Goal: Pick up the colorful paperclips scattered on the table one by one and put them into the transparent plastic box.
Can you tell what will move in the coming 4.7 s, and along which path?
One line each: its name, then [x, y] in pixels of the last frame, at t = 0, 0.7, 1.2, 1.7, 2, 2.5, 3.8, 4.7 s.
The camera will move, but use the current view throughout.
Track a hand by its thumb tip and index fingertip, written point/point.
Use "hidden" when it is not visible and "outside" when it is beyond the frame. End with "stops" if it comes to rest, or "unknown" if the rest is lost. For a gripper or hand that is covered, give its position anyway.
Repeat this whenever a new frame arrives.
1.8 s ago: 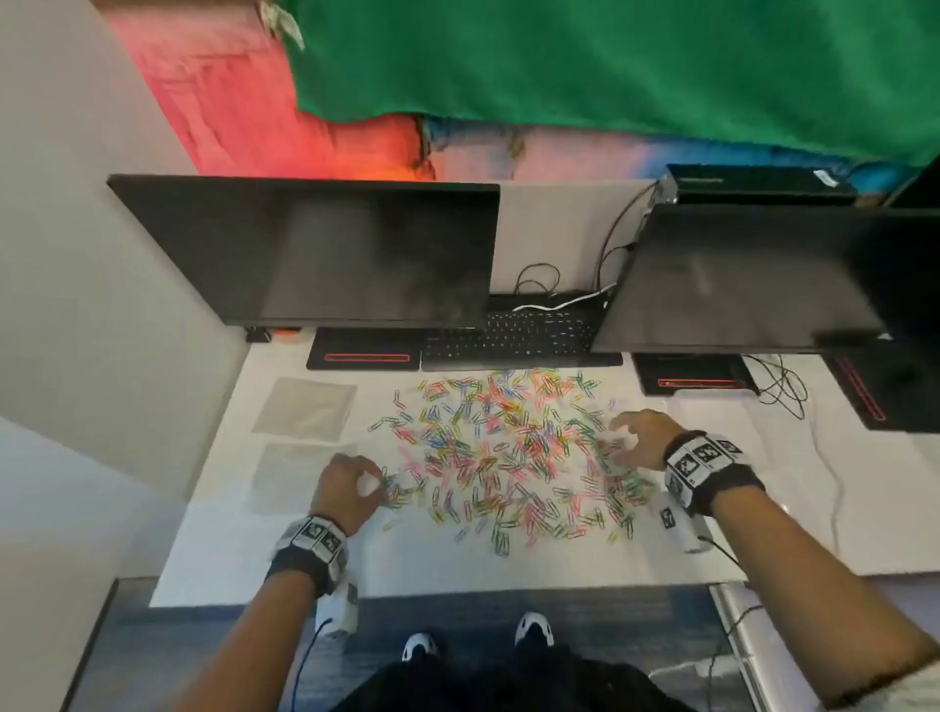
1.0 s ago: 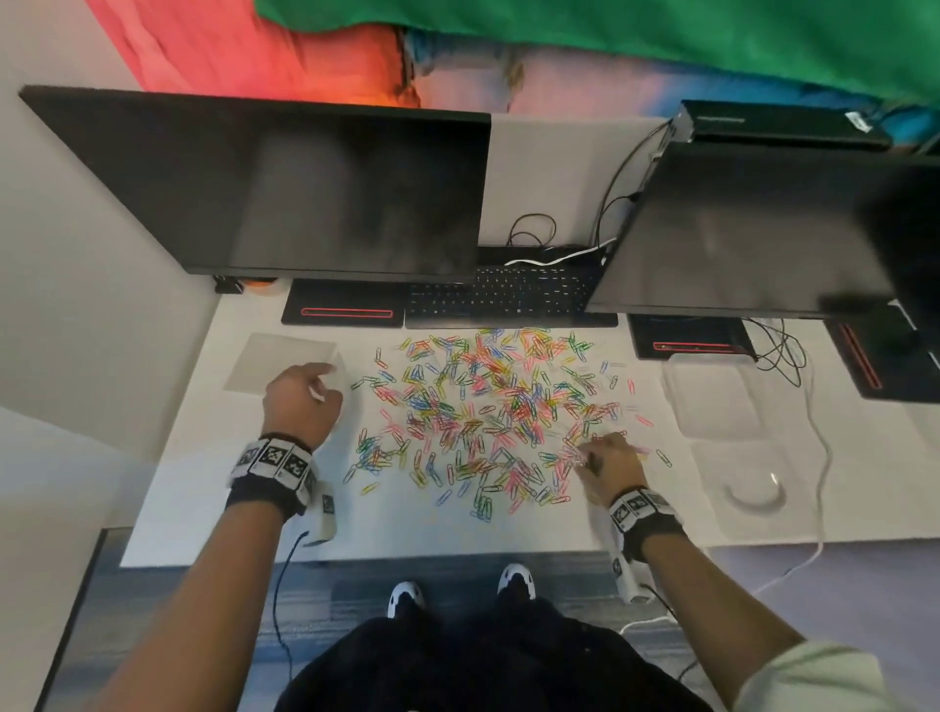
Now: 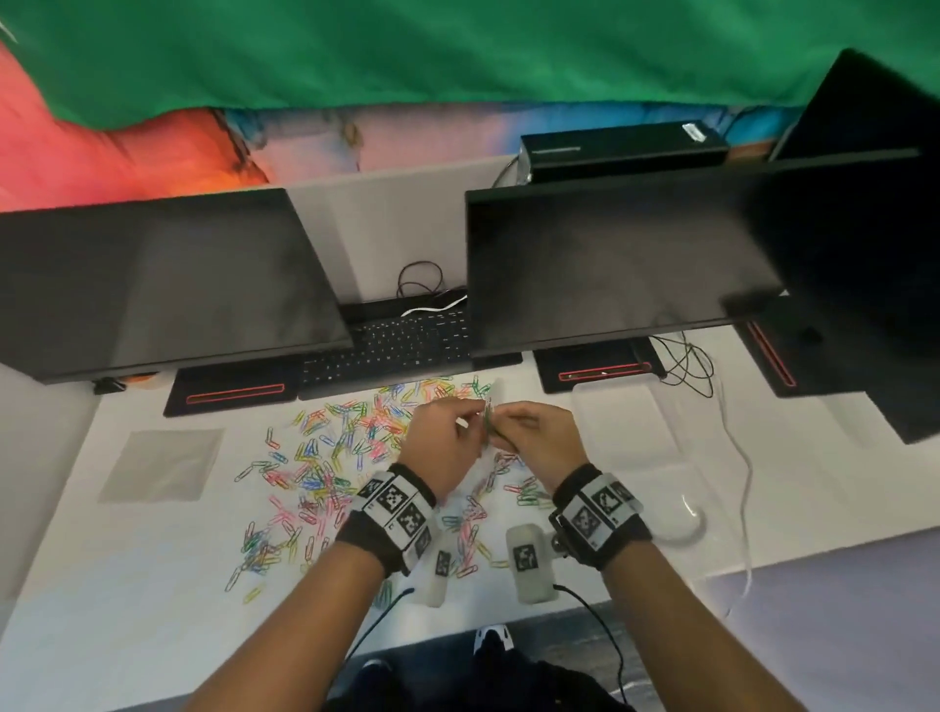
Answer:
small clear plastic bag: [482, 437] [448, 431] [412, 421] [397, 450] [413, 470] [431, 467] [427, 452] [425, 450]
small bunch of colorful paperclips: hidden hidden [527, 492] [497, 487] [505, 464] [456, 424] hidden hidden
left hand: [479, 416]/[491, 427] [443, 394]/[459, 391] [410, 402]/[431, 397] [399, 428]/[418, 425] [412, 443]/[431, 442] [440, 436]/[458, 443] [419, 424]/[437, 417] [416, 423]/[435, 417]
right hand: [495, 419]/[490, 417] [475, 409]/[447, 403] [529, 503]/[548, 461] [515, 500]/[502, 487] [507, 475]/[514, 468] [461, 436]/[458, 427] [548, 569]/[557, 473] [507, 483]/[499, 486]

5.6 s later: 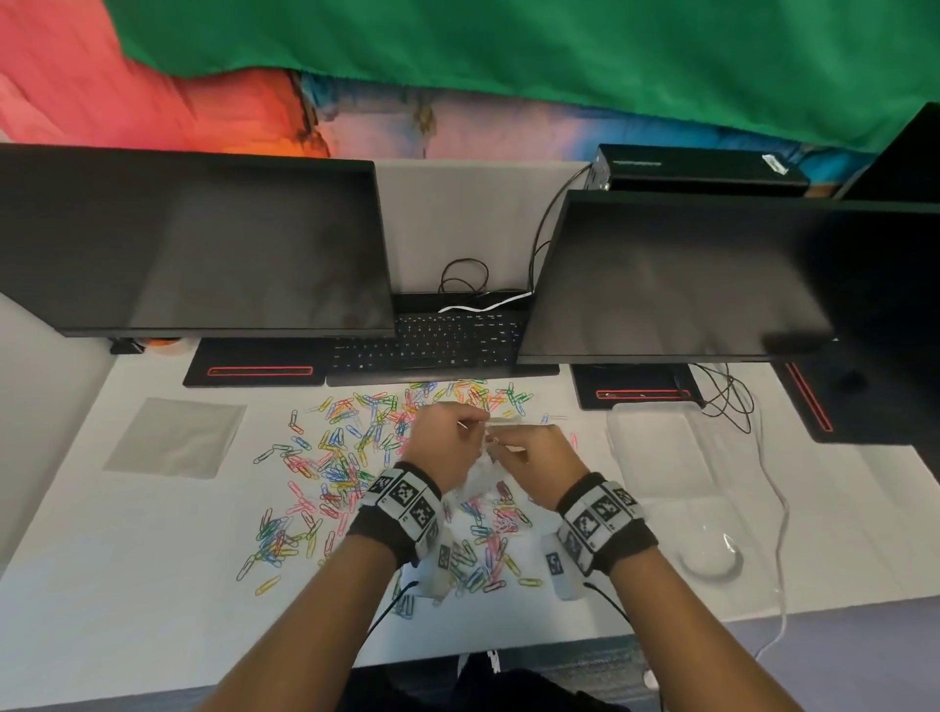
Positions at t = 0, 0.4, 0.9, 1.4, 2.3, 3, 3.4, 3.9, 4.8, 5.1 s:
small clear plastic bag: [482, 464] [448, 422] [445, 428] [456, 438] [459, 455] [446, 449] [455, 451] [476, 465] [454, 451] [447, 455]
left hand: [478, 423]/[490, 417] [428, 396]/[441, 387] [425, 412]/[440, 399] [433, 418]/[452, 409] [452, 424]/[464, 415] [426, 431]/[444, 421] [431, 436]/[449, 431] [460, 450]/[474, 442] [428, 437]/[443, 428] [423, 441]/[438, 430]
right hand: [496, 441]/[485, 445] [546, 465]/[572, 433] [524, 459]/[509, 441] [520, 435]/[525, 429] [479, 427]/[465, 429] [511, 523]/[486, 484] [521, 479]/[523, 472] [493, 460]/[487, 450] [524, 452]/[524, 428] [514, 508]/[490, 462]

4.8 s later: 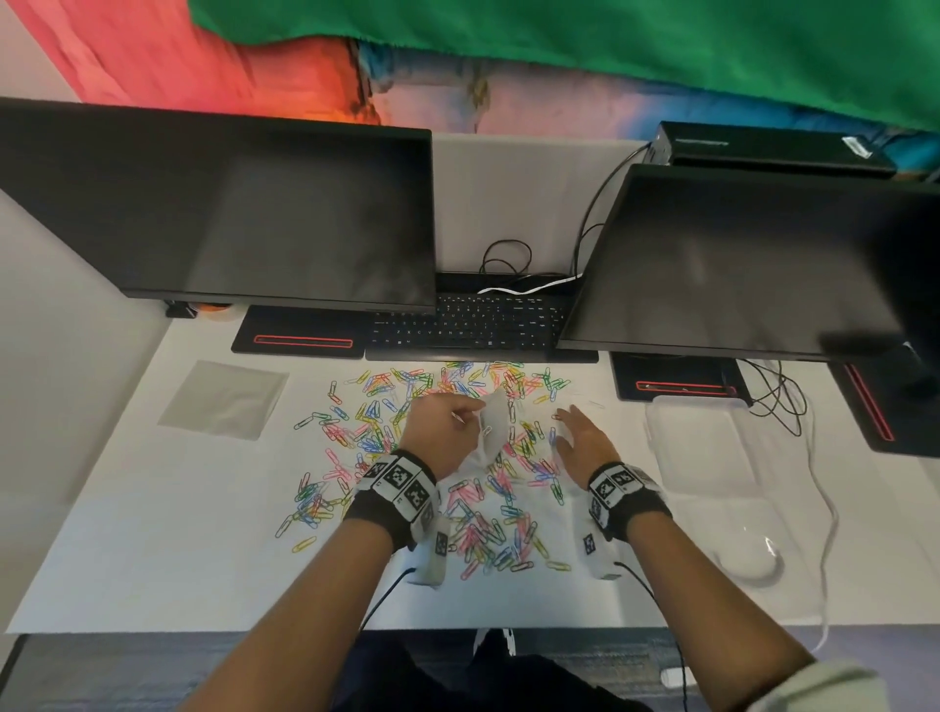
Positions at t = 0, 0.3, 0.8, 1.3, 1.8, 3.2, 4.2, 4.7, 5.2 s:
small clear plastic bag: [491, 429] [484, 432] [499, 436] [504, 438] [494, 453] [484, 432] [479, 431] [469, 429] [482, 429]
left hand: [465, 413]/[480, 406] [460, 417]/[476, 407] [479, 426]/[492, 413] [485, 427]/[498, 418] [488, 422]/[497, 412] [461, 418]/[477, 409] [455, 414]/[471, 406] [445, 412]/[462, 401] [461, 416]/[475, 406]
right hand: [559, 437]/[559, 413] [546, 492]/[523, 444] [545, 460]/[537, 464] [529, 429]/[524, 413] [505, 437]/[484, 436] [539, 437]/[536, 424] [539, 452]/[540, 430] [514, 496]/[499, 477] [540, 432]/[541, 418]

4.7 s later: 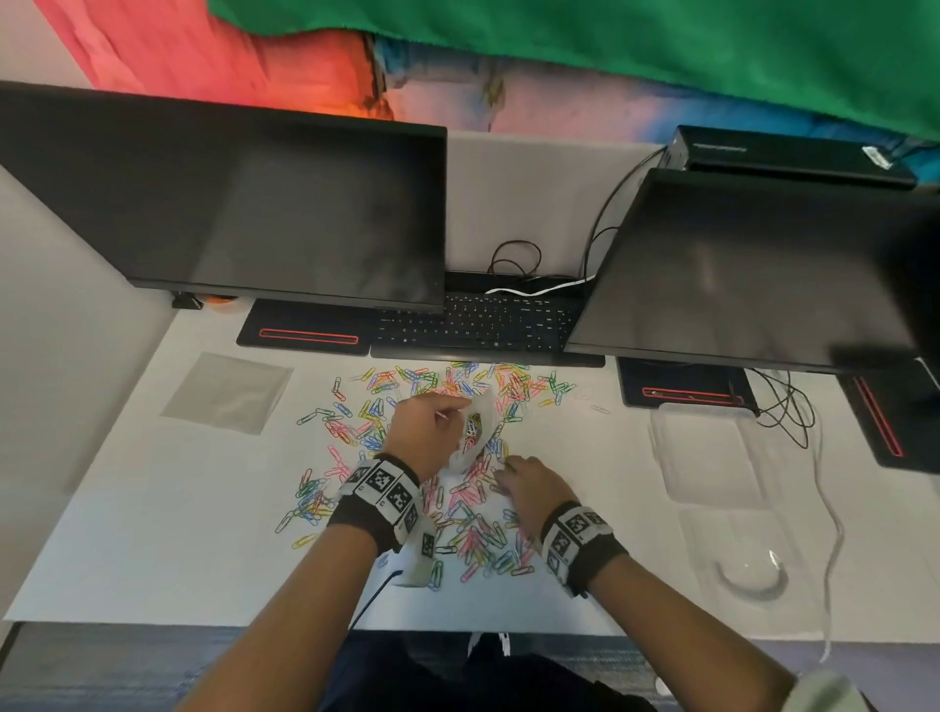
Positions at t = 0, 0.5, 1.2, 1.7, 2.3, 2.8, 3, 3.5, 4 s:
small clear plastic bag: [474, 430] [487, 431] [501, 461] [500, 455] [495, 432] [494, 437] [491, 436] [499, 440] [505, 465]
left hand: [450, 412]/[468, 402] [467, 417]/[481, 407] [499, 435]/[510, 430] [496, 434]/[508, 427] [473, 417]/[487, 408] [476, 421]/[489, 414] [471, 421]/[485, 415] [480, 428]/[493, 423] [501, 439]/[511, 436]
right hand: [516, 499]/[501, 479] [545, 436]/[546, 422] [509, 454]/[497, 452] [506, 436]/[498, 446] [570, 545]/[585, 468] [533, 524]/[560, 459] [532, 505]/[535, 474] [544, 477]/[546, 470] [513, 452]/[509, 444]

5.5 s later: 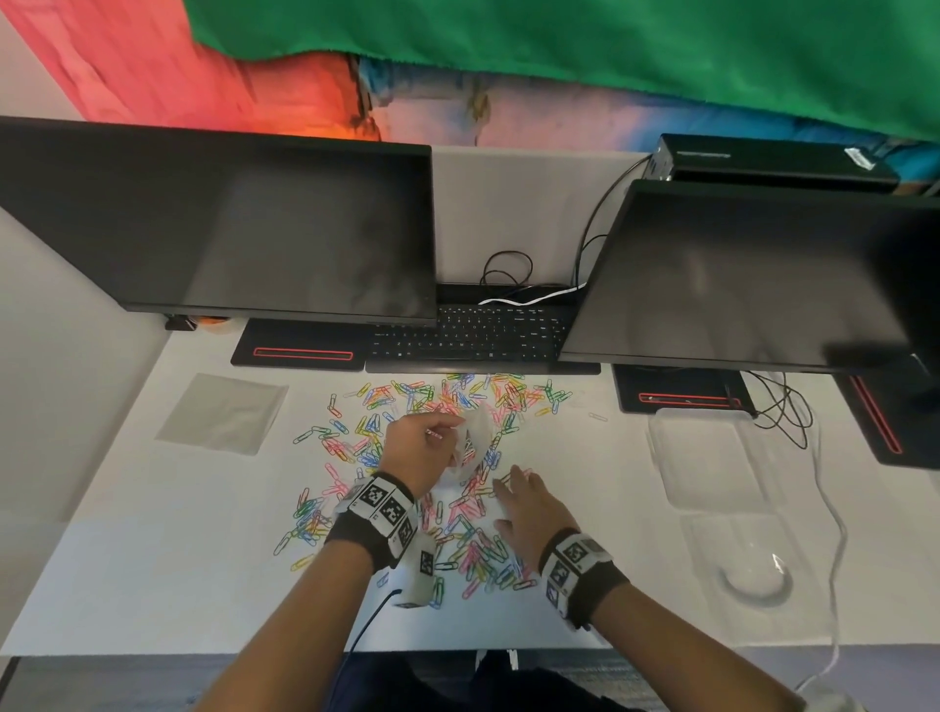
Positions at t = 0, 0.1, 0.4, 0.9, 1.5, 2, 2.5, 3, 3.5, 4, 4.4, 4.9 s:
small clear plastic bag: [468, 445] [468, 444] [470, 446] [485, 458] [480, 463] [463, 451] [463, 451] [482, 458] [480, 462] [449, 436] [432, 448] [440, 448]
left hand: [447, 432]/[462, 422] [445, 431]/[460, 420] [447, 434]/[463, 426] [476, 446]/[485, 441] [459, 444]/[474, 438] [441, 435]/[454, 424] [441, 437]/[452, 425] [472, 441]/[484, 438] [468, 443]/[481, 438] [425, 409]/[438, 398] [412, 420]/[425, 409] [423, 429]/[436, 417]
right hand: [501, 519]/[499, 476] [519, 525]/[501, 484] [527, 497]/[509, 508] [500, 450]/[494, 445] [500, 450]/[487, 448] [503, 577]/[520, 485] [519, 511]/[515, 520] [496, 436]/[498, 432] [492, 456]/[489, 473] [492, 544]/[508, 479] [469, 556]/[467, 487] [496, 501]/[493, 501]

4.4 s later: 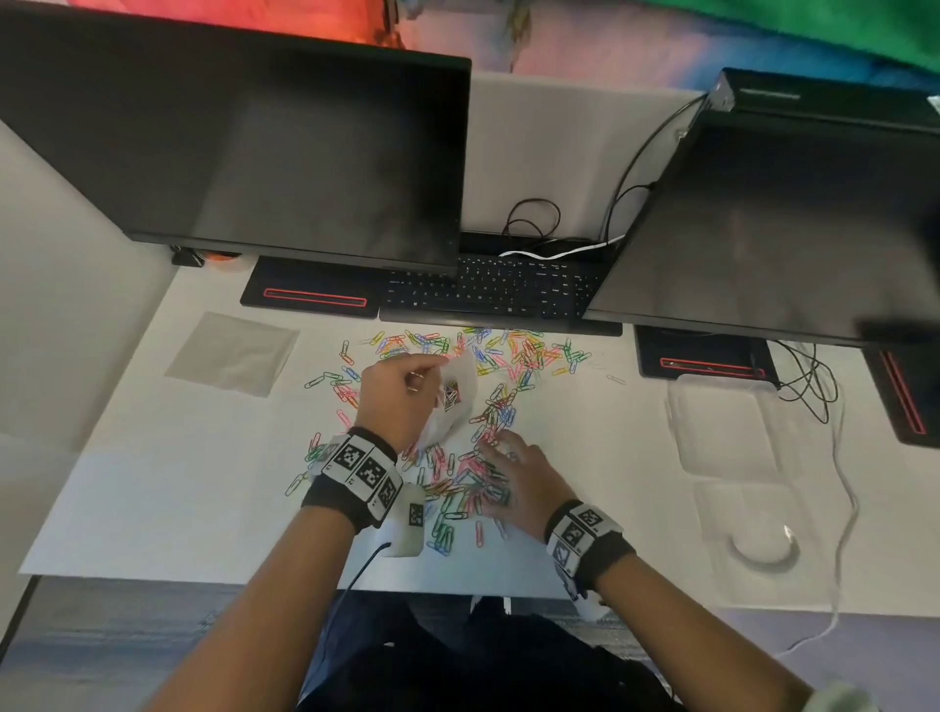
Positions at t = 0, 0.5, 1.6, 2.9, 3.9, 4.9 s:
small clear plastic bag: [449, 399] [458, 399] [473, 403] [458, 403] [495, 399] [462, 369]
left hand: [430, 369]/[445, 358] [441, 379]/[455, 368] [456, 380]/[472, 371] [440, 383]/[454, 378] [474, 383]/[487, 379] [450, 347]/[461, 342]
right hand: [480, 508]/[480, 441] [509, 456]/[506, 456] [520, 414]/[522, 390] [539, 402]/[539, 401] [524, 367]/[516, 365] [535, 369]/[535, 366]

